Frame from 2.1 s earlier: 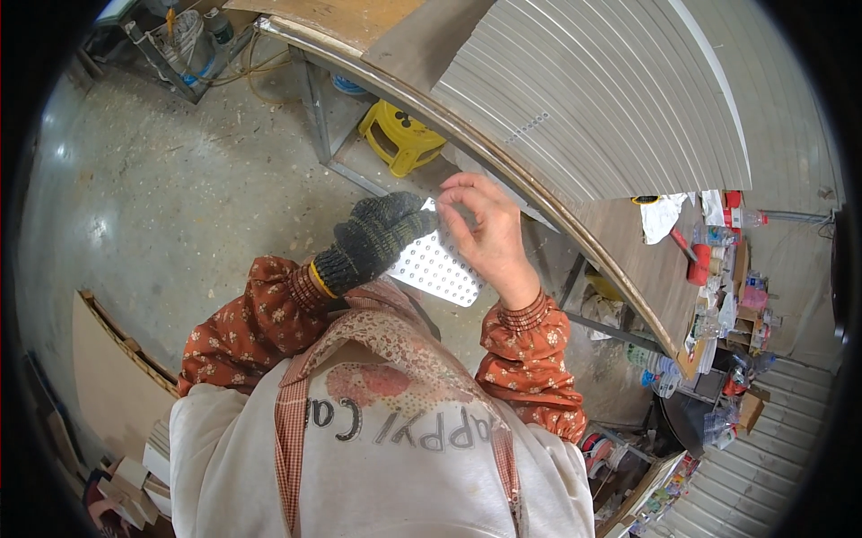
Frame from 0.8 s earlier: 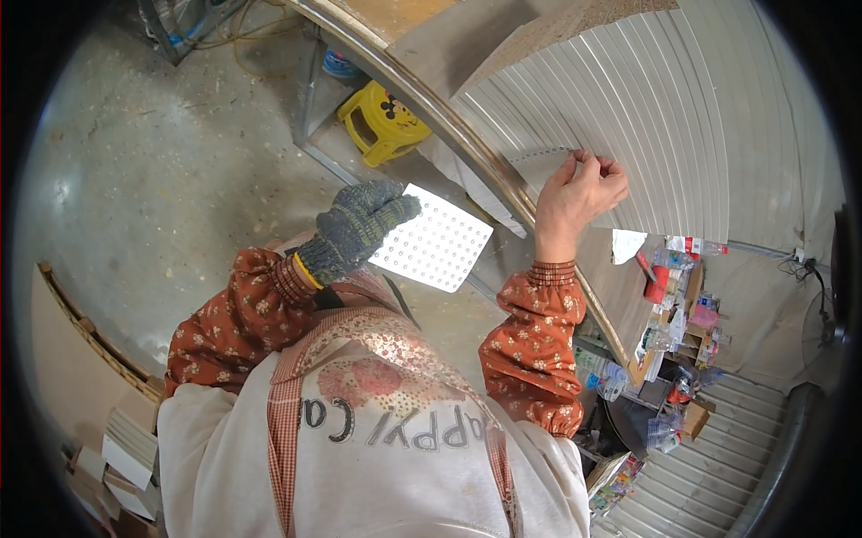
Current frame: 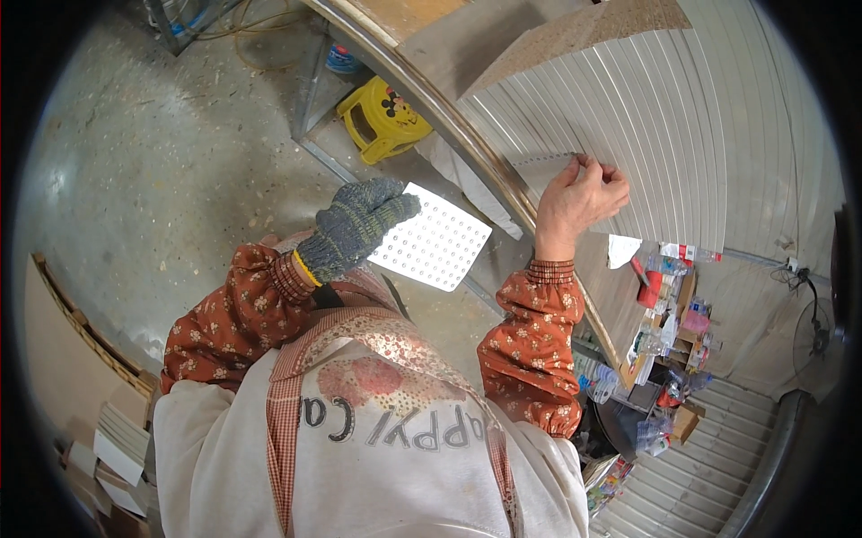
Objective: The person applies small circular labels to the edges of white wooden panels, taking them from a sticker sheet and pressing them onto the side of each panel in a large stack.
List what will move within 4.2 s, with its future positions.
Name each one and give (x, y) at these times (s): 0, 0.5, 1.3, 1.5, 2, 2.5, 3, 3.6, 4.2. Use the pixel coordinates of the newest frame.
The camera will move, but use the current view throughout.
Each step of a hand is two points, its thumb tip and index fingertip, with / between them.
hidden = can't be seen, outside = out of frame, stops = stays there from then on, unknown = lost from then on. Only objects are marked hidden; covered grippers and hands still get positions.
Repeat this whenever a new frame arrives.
white sticker sheet: (428, 235) (425, 233) (424, 234) (421, 230) (416, 236) (419, 253) (413, 227) (467, 229) (456, 249)
left hand: (400, 218)/(414, 201) (395, 217)/(410, 199) (391, 218)/(406, 198) (392, 219)/(407, 198) (385, 217)/(393, 205) (397, 233)/(402, 231) (378, 212)/(388, 195) (434, 192)/(441, 142) (446, 235)/(466, 215)
right hand: (574, 164)/(582, 159) (575, 163)/(582, 159) (573, 161)/(584, 162) (572, 159)/(584, 160) (583, 171)/(591, 166) (593, 166)/(607, 172) (540, 174)/(553, 173) (494, 243)/(516, 213) (477, 254)/(492, 216)

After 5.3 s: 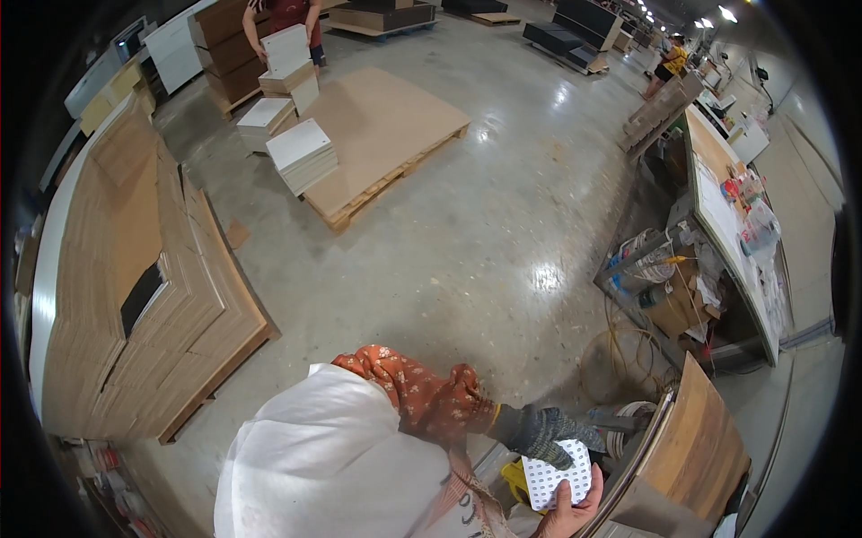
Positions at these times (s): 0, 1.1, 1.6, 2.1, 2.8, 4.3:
white sticker sheet: (556, 475) (549, 482) (555, 479) (566, 458) (570, 503) outside
left hand: (560, 472)/(580, 468) (564, 472)/(584, 467) (561, 469)/(582, 464) (567, 446)/(587, 438) (577, 495)/(605, 482) (554, 535)/(560, 536)
right hand: (566, 479)/(594, 463) (558, 485)/(578, 475) (565, 480)/(586, 468) (572, 471)/(598, 458) (572, 517)/(586, 513) outside

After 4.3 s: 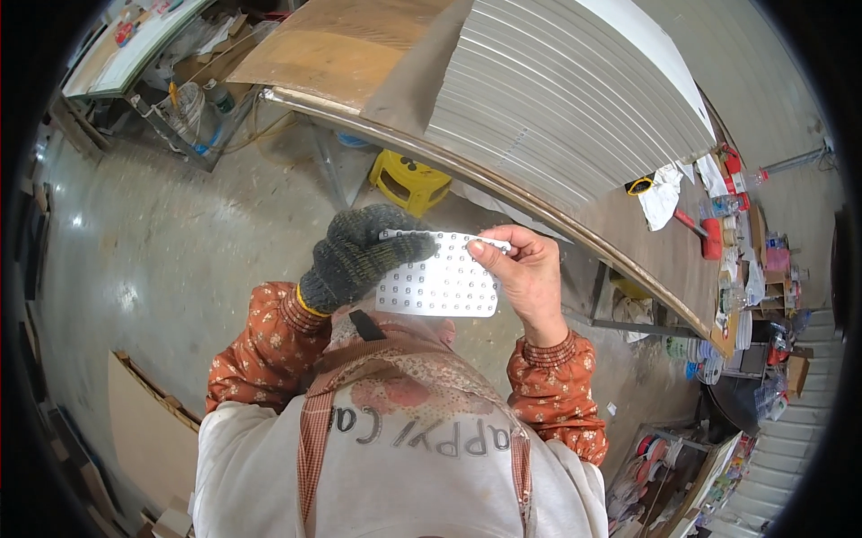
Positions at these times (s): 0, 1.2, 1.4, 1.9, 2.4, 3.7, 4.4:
white sticker sheet: (439, 273) (454, 266) (455, 272) (450, 260) (445, 262) (440, 258) (430, 245)
small round sticker: hidden hidden hidden hidden hidden (504, 233) (546, 212)
left hand: (420, 254)/(426, 237) (440, 244)/(449, 233) (442, 249)/(442, 239) (433, 234)/(434, 225) (433, 239)/(435, 228) (426, 239)/(427, 221) (412, 221)/(411, 213)
right hand: (472, 247)/(473, 237) (492, 248)/(490, 244) (490, 252)/(488, 244) (500, 239)/(495, 238) (500, 243)/(496, 238) (511, 237)/(518, 233) (552, 217)/(552, 213)

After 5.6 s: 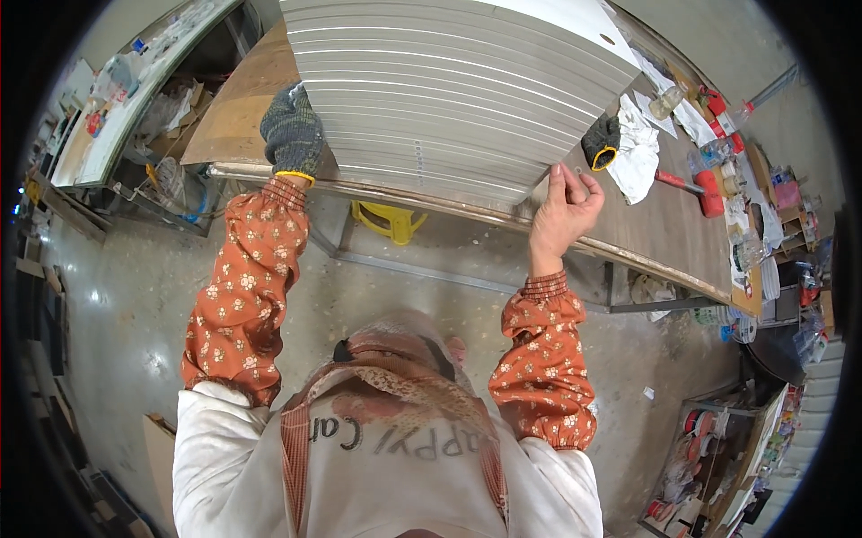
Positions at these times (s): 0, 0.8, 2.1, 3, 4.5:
white sticker sheet: hidden hidden (257, 245) (261, 271) (265, 277)
small round sticker: (579, 169) (578, 172) (468, 137) (455, 138) (460, 133)
left hand: (304, 89)/(299, 90) (306, 102)/(305, 87) (240, 247)/(242, 248) (243, 273)/(241, 274) (247, 279)/(246, 283)
right hand: (558, 167)/(579, 173) (560, 166)/(580, 175) (474, 138)/(480, 135) stops

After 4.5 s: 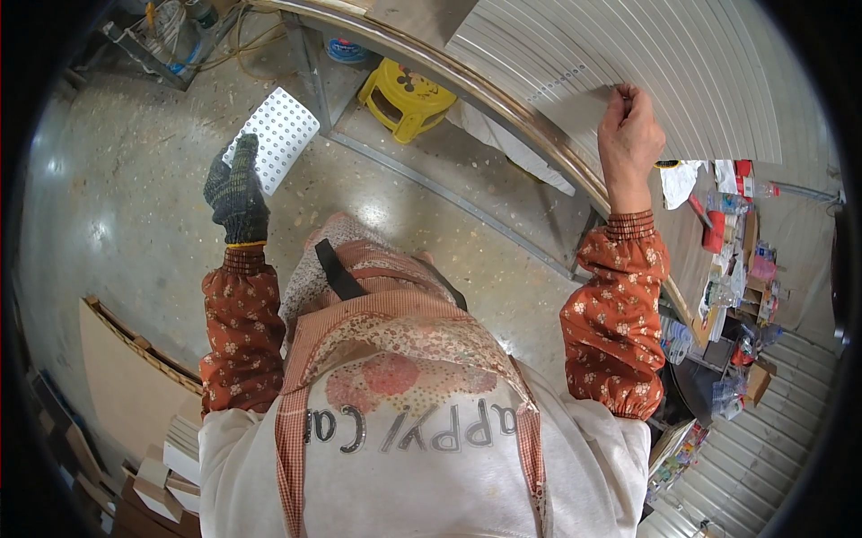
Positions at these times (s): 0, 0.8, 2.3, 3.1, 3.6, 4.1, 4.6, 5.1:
white sticker sheet: (272, 140) (274, 140) (288, 135) (335, 127) (368, 152) (400, 241) (404, 247) (464, 197)
left hand: (248, 138)/(242, 142) (250, 139)/(243, 141) (264, 131)/(256, 132) (309, 124)/(303, 115) (347, 146)/(341, 136) (388, 235)/(386, 230) (394, 240)/(398, 241) (437, 194)/(447, 173)
right hand: (614, 91)/(619, 89) (614, 91)/(620, 89) (620, 92)/(635, 108) (614, 99)/(623, 113) (620, 107)/(627, 97) (643, 124)/(649, 100) (660, 108)/(670, 137) (562, 184)/(563, 171)

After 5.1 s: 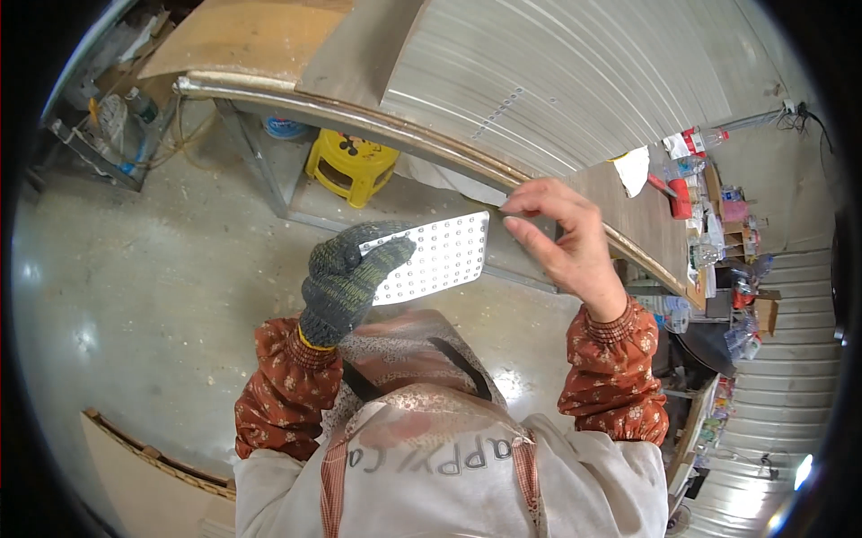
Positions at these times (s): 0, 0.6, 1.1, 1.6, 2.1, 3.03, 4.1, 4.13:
white sticker sheet: (424, 258) (450, 271) (457, 263) (463, 252) (457, 244) (419, 258) (426, 257) (427, 257)
small round sticker: hidden (508, 232) (515, 223) (518, 211) (516, 200) (560, 102) stops
left hand: (398, 262)/(402, 239) (415, 261)/(435, 246) (428, 248)/(434, 235) (430, 241)/(440, 226) (417, 240)/(435, 217) (383, 259)/(392, 236) (397, 259)/(406, 232) (396, 258)/(406, 232)
right hand: (514, 220)/(512, 207) (515, 238)/(512, 229) (518, 229)/(521, 220) (522, 219)/(524, 208) (517, 205)/(524, 198) (564, 109)/(570, 101) stops

